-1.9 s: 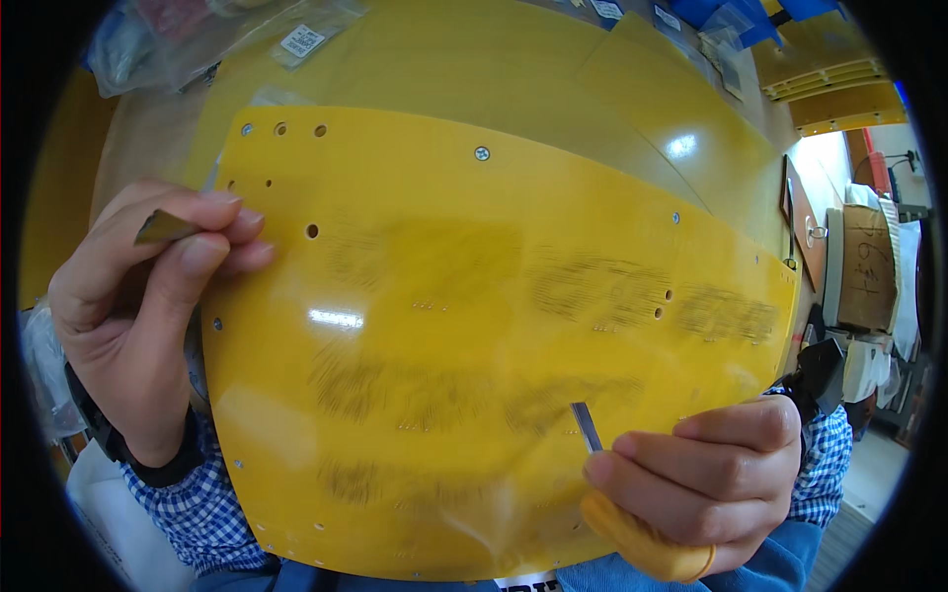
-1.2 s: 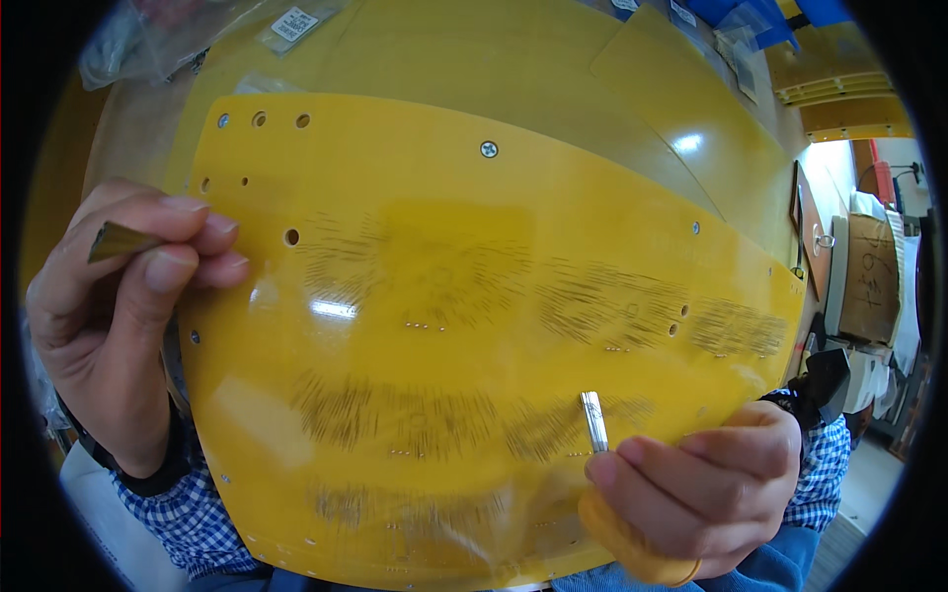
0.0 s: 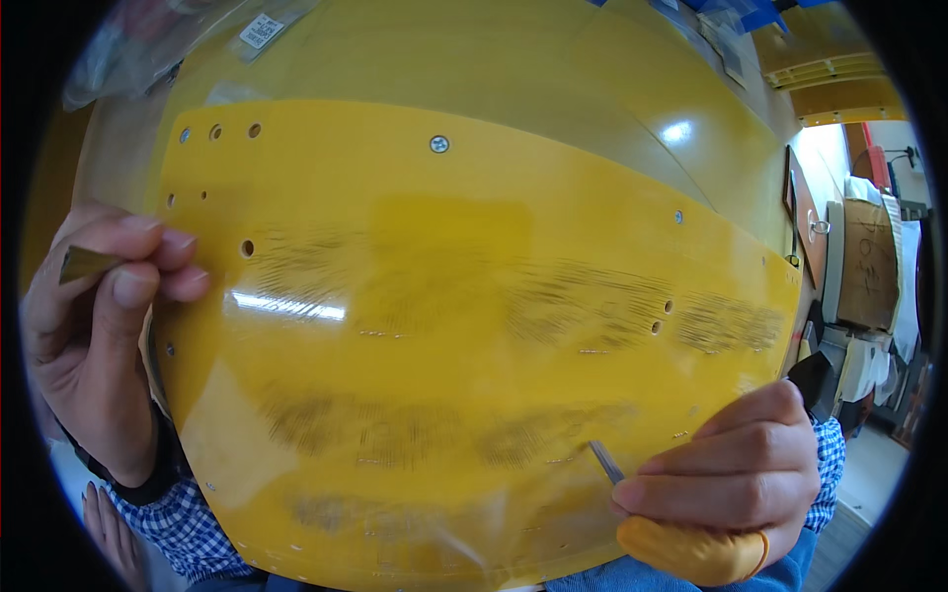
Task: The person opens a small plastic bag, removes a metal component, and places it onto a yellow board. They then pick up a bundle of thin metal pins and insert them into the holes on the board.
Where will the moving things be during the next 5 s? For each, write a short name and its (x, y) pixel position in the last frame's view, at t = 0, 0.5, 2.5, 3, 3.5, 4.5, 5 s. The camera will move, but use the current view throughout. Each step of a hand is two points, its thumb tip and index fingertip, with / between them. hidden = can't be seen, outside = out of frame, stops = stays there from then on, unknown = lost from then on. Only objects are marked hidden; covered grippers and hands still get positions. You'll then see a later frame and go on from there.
thick bundle of thin metal pins: (86, 263) (74, 253) hidden hidden hidden (76, 234) (89, 238)
small bundle of thin metal pins: (607, 463) (628, 432) (632, 451) (627, 471) (628, 439) (631, 435) (602, 464)
right hand: (650, 556)/(648, 535) (643, 530)/(637, 516) (641, 539)/(636, 531) (660, 530)/(647, 537) (659, 499)/(631, 516) (653, 506)/(635, 518) (624, 549)/(618, 536)

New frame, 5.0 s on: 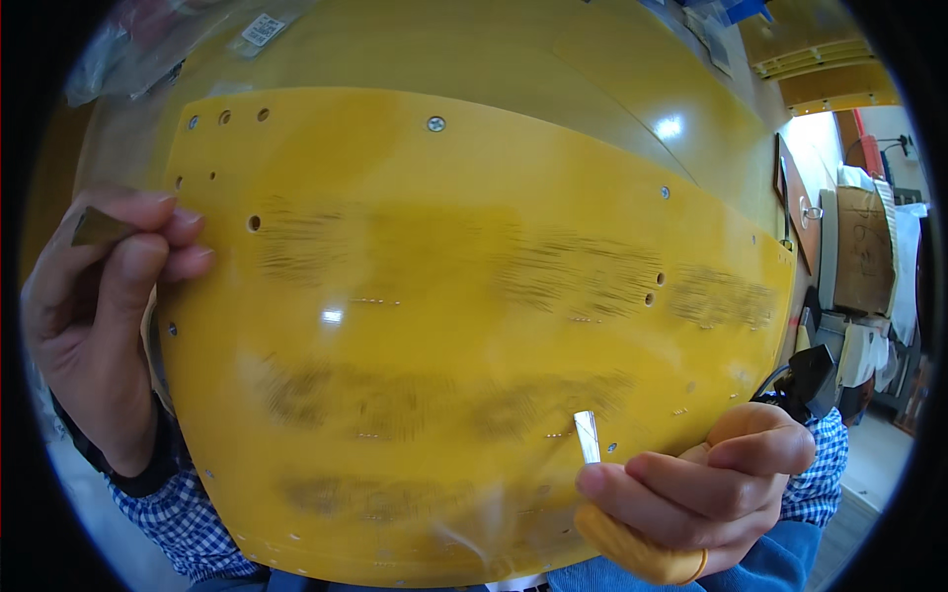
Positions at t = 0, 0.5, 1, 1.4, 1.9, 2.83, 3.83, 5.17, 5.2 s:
thick bundle of thin metal pins: (99, 228) (101, 220) (97, 227) (97, 227) (100, 218) (102, 217) (104, 205) stops
small bundle of thin metal pins: (588, 437) (603, 412) (594, 418) (586, 469) (595, 427) (579, 436) (595, 410) (588, 429) (591, 424)
right hand: (617, 522)/(609, 507) (627, 490)/(619, 495) (607, 503)/(589, 511) (628, 500)/(613, 513) (595, 491)/(585, 498) (604, 493)/(579, 505) (608, 490)/(599, 495) (607, 518)/(595, 518) (608, 514)/(598, 512)

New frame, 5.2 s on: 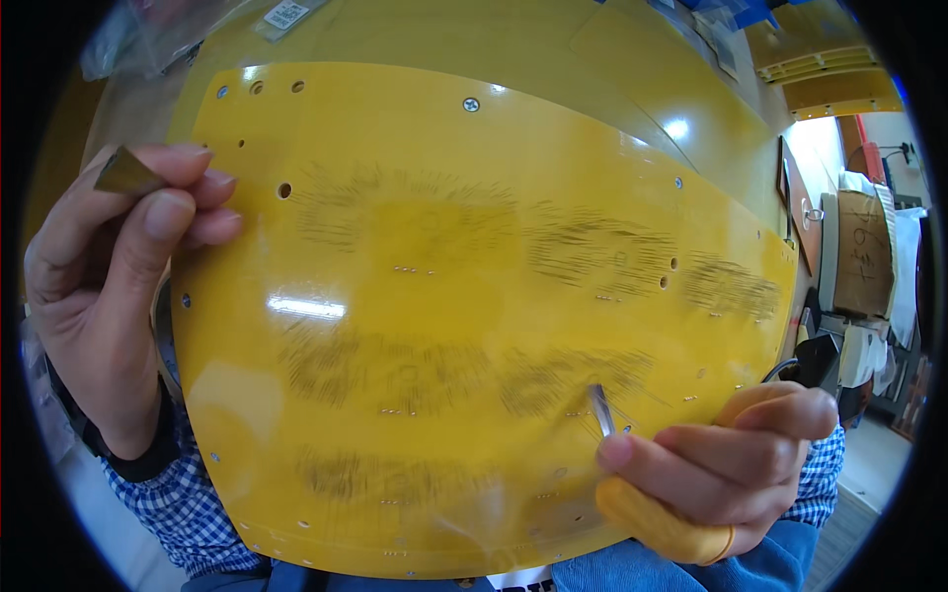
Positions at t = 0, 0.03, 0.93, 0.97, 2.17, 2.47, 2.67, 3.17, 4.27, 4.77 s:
thick bundle of thin metal pins: (126, 175) (127, 173) (118, 178) (118, 179) (117, 184) (122, 172) (102, 192) (140, 153) (170, 133) (169, 132)
small bundle of thin metal pins: (601, 410) (604, 405) (607, 412) (604, 417) (615, 438) (629, 403) (628, 418) (610, 462) (549, 487) (543, 457)
left hand: (159, 206)/(181, 193) (159, 206)/(180, 193) (150, 207)/(174, 186) (151, 206)/(176, 186) (156, 218)/(175, 186) (158, 208)/(178, 169) (153, 215)/(171, 175) (159, 203)/(182, 146) (173, 206)/(185, 147) (163, 219)/(170, 163)
right hand: (619, 498)/(608, 498) (621, 493)/(611, 491) (618, 491)/(614, 490) (617, 494)/(613, 493) (643, 490)/(636, 496) (652, 472)/(629, 478) (641, 471)/(630, 478) (639, 511)/(628, 514) (580, 545)/(565, 551) (575, 528)/(555, 529)

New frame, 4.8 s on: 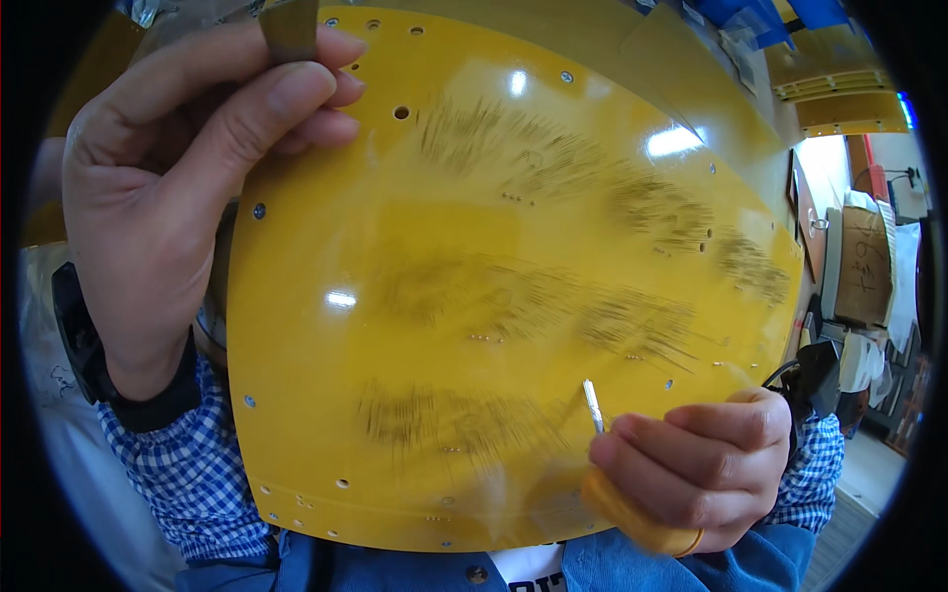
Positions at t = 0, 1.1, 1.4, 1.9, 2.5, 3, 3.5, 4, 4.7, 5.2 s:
thick bundle of thin metal pins: (292, 33) (267, 50) (278, 46) (294, 16) (282, 36) (290, 27) (286, 34) (295, 34) (286, 40) (303, 19)
small bundle of thin metal pins: (594, 407) (603, 445) (598, 436) (614, 388) (601, 390) (599, 423) (594, 440) (599, 419) (595, 416) (606, 447)
left hand: (255, 119)/(285, 61) (261, 112)/(293, 61) (270, 99)/(305, 50) (267, 94)/(310, 39) (262, 105)/(306, 55) (272, 106)/(318, 44) (262, 114)/(308, 59) (277, 101)/(324, 45) (275, 110)/(324, 47) (280, 100)/(330, 40)
right hand: (626, 477)/(605, 482) (641, 490)/(622, 502) (643, 494)/(617, 500) (641, 472)/(622, 473) (637, 476)/(619, 476) (632, 493)/(607, 495) (645, 493)/(624, 498) (632, 480)/(601, 483) (625, 487)/(597, 484) (635, 509)/(605, 508)

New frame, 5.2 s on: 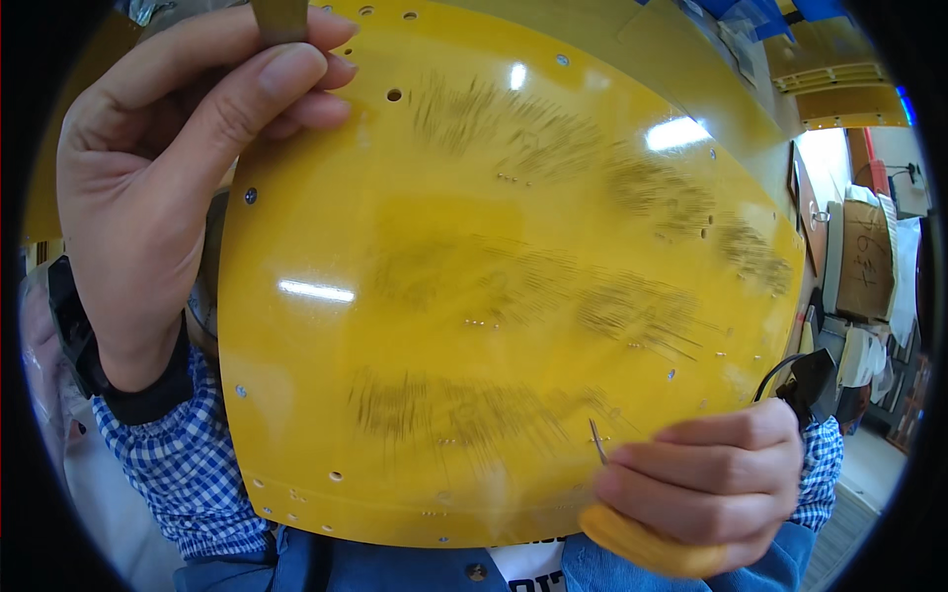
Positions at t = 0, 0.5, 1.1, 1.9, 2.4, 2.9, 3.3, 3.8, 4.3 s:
thick bundle of thin metal pins: (281, 21) (280, 40) (284, 37) (280, 38) (277, 41) (288, 32) (241, 18) (750, 401) (714, 470)
small bundle of thin metal pins: (598, 441) (565, 423) (572, 398) (573, 423) (580, 420) (583, 403) hidden hidden hidden
left hand: (261, 101)/(309, 40) (264, 114)/(317, 37) (229, 111)/(256, 60) (264, 111)/(308, 23) (257, 95)/(299, 21) (232, 99)/(256, 34) (257, 143)/(325, 85) (666, 503)/(753, 483) (750, 475)/(658, 522)
right hand: (628, 504)/(599, 504) (600, 479)/(570, 485) (614, 477)/(593, 481) (603, 490)/(580, 494) (605, 481)/(584, 490) (606, 474)/(589, 478) (673, 455)/(701, 489) (772, 422)/(891, 444) (700, 416)/(805, 451)

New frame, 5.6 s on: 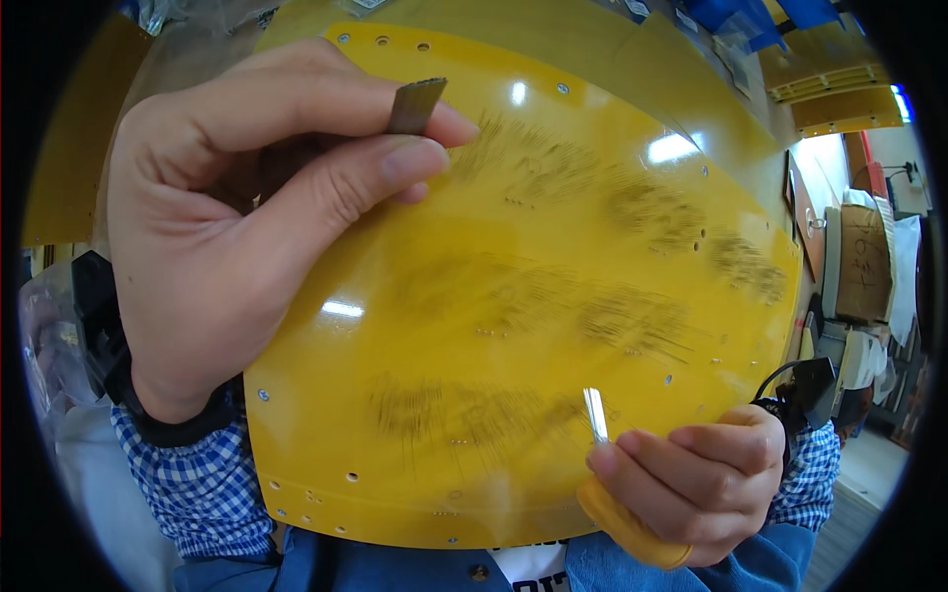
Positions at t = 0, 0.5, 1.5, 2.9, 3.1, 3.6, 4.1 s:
small bundle of thin metal pins: (595, 416) (581, 429) (585, 450) (583, 427) (589, 425) (598, 414) (568, 440)
left hand: (402, 166)/(429, 148) (430, 172)/(454, 148) (377, 175)/(410, 152) (392, 168)/(406, 159) (388, 167)/(402, 158) (397, 162)/(417, 158) (390, 168)/(413, 148)
right hand: (623, 471)/(597, 481) (621, 488)/(595, 494) (623, 505)/(609, 509) (608, 488)/(582, 498) (610, 486)/(583, 497) (613, 485)/(591, 488) (607, 502)/(582, 508)

